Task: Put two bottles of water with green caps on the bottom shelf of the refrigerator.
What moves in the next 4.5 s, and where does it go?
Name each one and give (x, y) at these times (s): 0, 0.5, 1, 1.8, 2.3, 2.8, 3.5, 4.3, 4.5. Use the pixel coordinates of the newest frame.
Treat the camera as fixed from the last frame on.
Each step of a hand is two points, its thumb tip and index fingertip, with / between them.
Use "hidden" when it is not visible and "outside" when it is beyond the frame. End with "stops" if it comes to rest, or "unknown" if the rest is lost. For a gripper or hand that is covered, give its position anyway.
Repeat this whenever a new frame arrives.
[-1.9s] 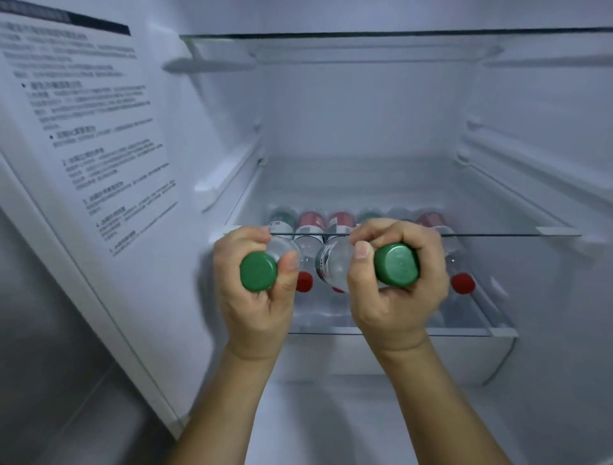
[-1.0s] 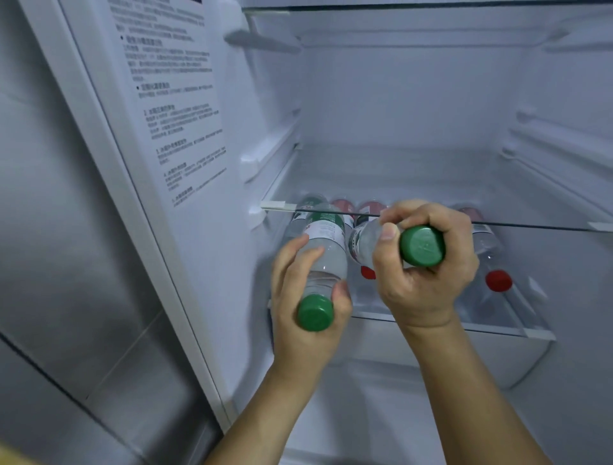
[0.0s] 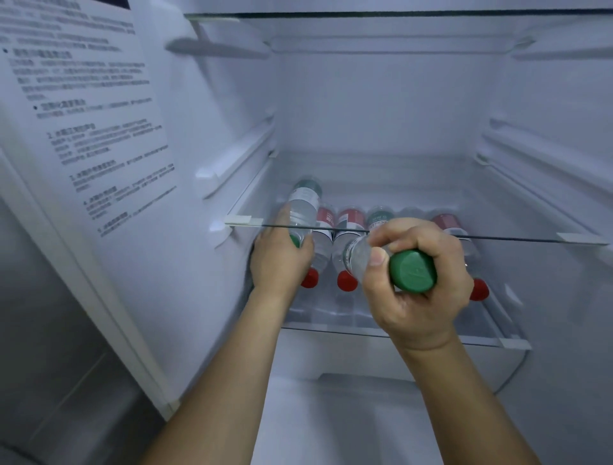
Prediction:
green-capped water bottle: (367, 259) (359, 265) (369, 274) (342, 252) (333, 230) (333, 212) stops
left hand: (309, 237)/(295, 204) (333, 247)/(335, 258) (361, 241)/(369, 259) (331, 236)/(333, 235) (306, 249)/(317, 237) (323, 248)/(330, 229) (321, 248)/(324, 224) (280, 318)/(257, 269) (250, 376)/(222, 312)
right hand: (378, 239)/(390, 244) (353, 252)/(365, 259) (366, 286)/(383, 286) (334, 298)/(353, 262) (327, 276)/(342, 229) (359, 263)/(342, 211) (348, 269)/(348, 222) (342, 320)/(352, 269) (302, 361)/(312, 293)

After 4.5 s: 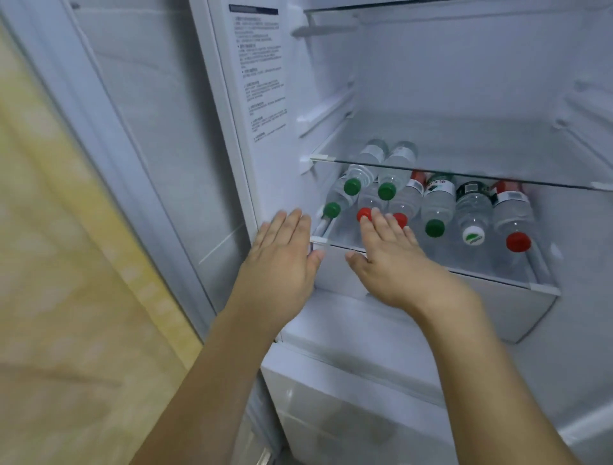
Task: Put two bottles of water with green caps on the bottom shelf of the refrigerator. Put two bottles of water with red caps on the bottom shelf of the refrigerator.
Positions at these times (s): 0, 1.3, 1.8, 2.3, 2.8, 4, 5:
left hand: (317, 244)/(304, 209) outside unknown
right hand: (350, 246)/(364, 210) outside unknown

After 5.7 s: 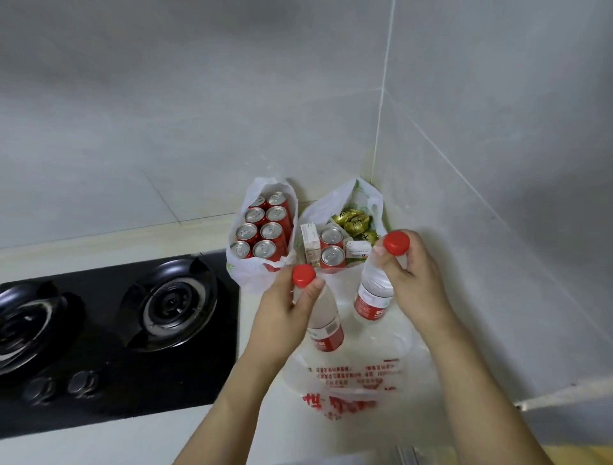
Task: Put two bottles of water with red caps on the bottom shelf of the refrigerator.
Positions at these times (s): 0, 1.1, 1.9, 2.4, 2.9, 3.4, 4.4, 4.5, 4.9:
red-capped water bottle: (321, 312) outside hidden hidden hidden hidden hidden hidden hidden
red-capped water bottle: (379, 281) outside hidden hidden hidden hidden hidden hidden hidden
left hand: (321, 277)/(318, 274) outside unknown
right hand: (375, 245)/(380, 243) outside unknown

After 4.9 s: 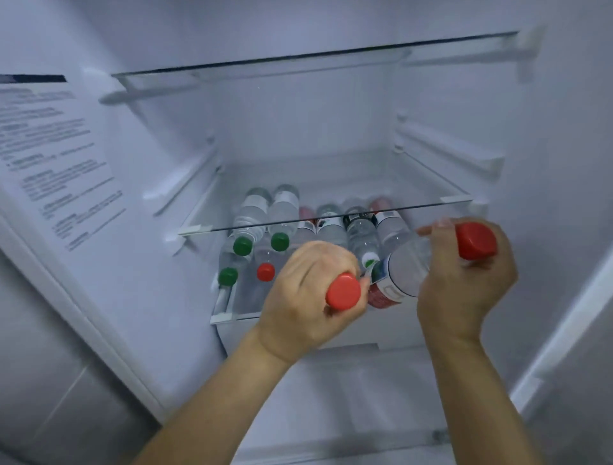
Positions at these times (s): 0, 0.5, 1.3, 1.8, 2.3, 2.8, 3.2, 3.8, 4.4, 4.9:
red-capped water bottle: (324, 278) (333, 243) (313, 207) stops
red-capped water bottle: (410, 268) (421, 247) (412, 246) (412, 246) (369, 238) (352, 218) (352, 213) (349, 207) stops
left hand: (363, 270)/(350, 269) (374, 267)/(374, 259) (384, 278)/(391, 227) (388, 259)/(396, 219) (344, 239)/(359, 202) (326, 246)/(341, 200) (327, 234)/(342, 199) (328, 234)/(339, 196) (333, 234)/(329, 210) (290, 253)/(263, 219)
right hand: (446, 218)/(445, 228) (459, 202)/(453, 211) (449, 204)/(445, 209) (445, 229)/(445, 228) (365, 264)/(383, 239) (350, 254)/(368, 219) (359, 244)/(369, 217) (356, 238)/(366, 219) (353, 240)/(365, 216) (319, 271)/(332, 234)

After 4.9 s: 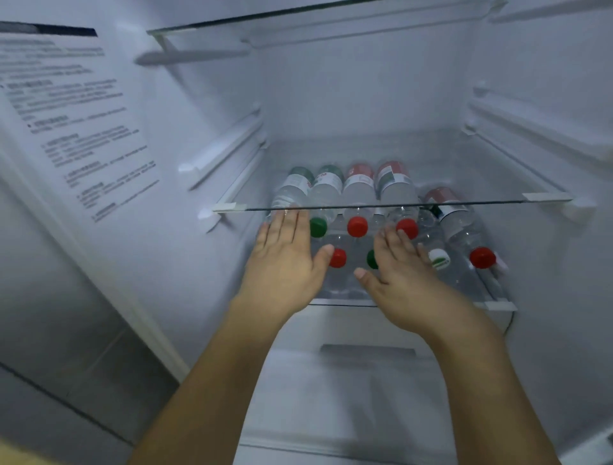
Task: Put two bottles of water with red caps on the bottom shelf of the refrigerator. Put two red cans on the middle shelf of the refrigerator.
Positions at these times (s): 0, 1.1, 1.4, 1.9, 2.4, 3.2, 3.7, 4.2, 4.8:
left hand: (327, 242)/(302, 202) (11, 453)/outside outside unknown
right hand: (358, 265)/(377, 225) (140, 405)/(155, 305) outside/(10, 406) unknown

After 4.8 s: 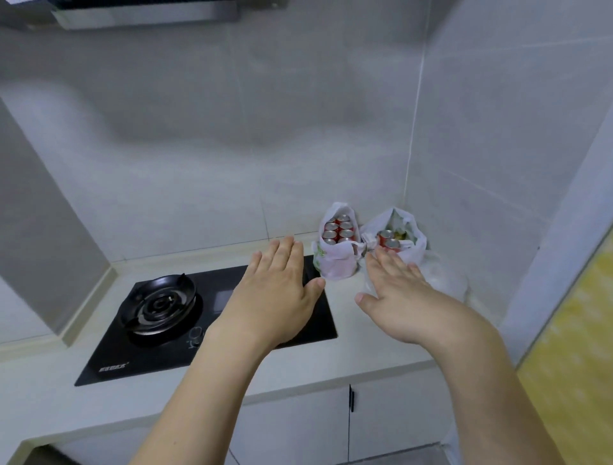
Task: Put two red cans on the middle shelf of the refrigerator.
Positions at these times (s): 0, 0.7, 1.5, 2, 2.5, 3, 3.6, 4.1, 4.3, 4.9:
red soda can: (329, 244) (329, 244) (329, 244) (329, 244) (329, 244) (329, 247) (325, 231) (312, 181) (299, 172) (272, 180)
red soda can: (346, 244) (346, 244) (346, 244) (346, 244) (345, 242) (345, 247) (347, 231) (349, 183) (340, 170) (316, 172)
left hand: (319, 272)/(298, 234) (318, 208)/(304, 190) (329, 215)/(324, 218) (331, 237)/(325, 236) (331, 243)/(326, 239) (334, 250)/(325, 245) (332, 236)/(326, 228) (317, 173)/(308, 168) (305, 158)/(294, 155) (280, 161)/(267, 159)
right hand: (358, 286)/(367, 246) (346, 219)/(352, 200) (354, 219)/(358, 220) (346, 239)/(354, 242) (339, 243)/(347, 245) (337, 252)/(349, 248) (342, 236)/(351, 233) (342, 172)/(352, 165) (333, 156)/(340, 152) (305, 154)/(307, 153)

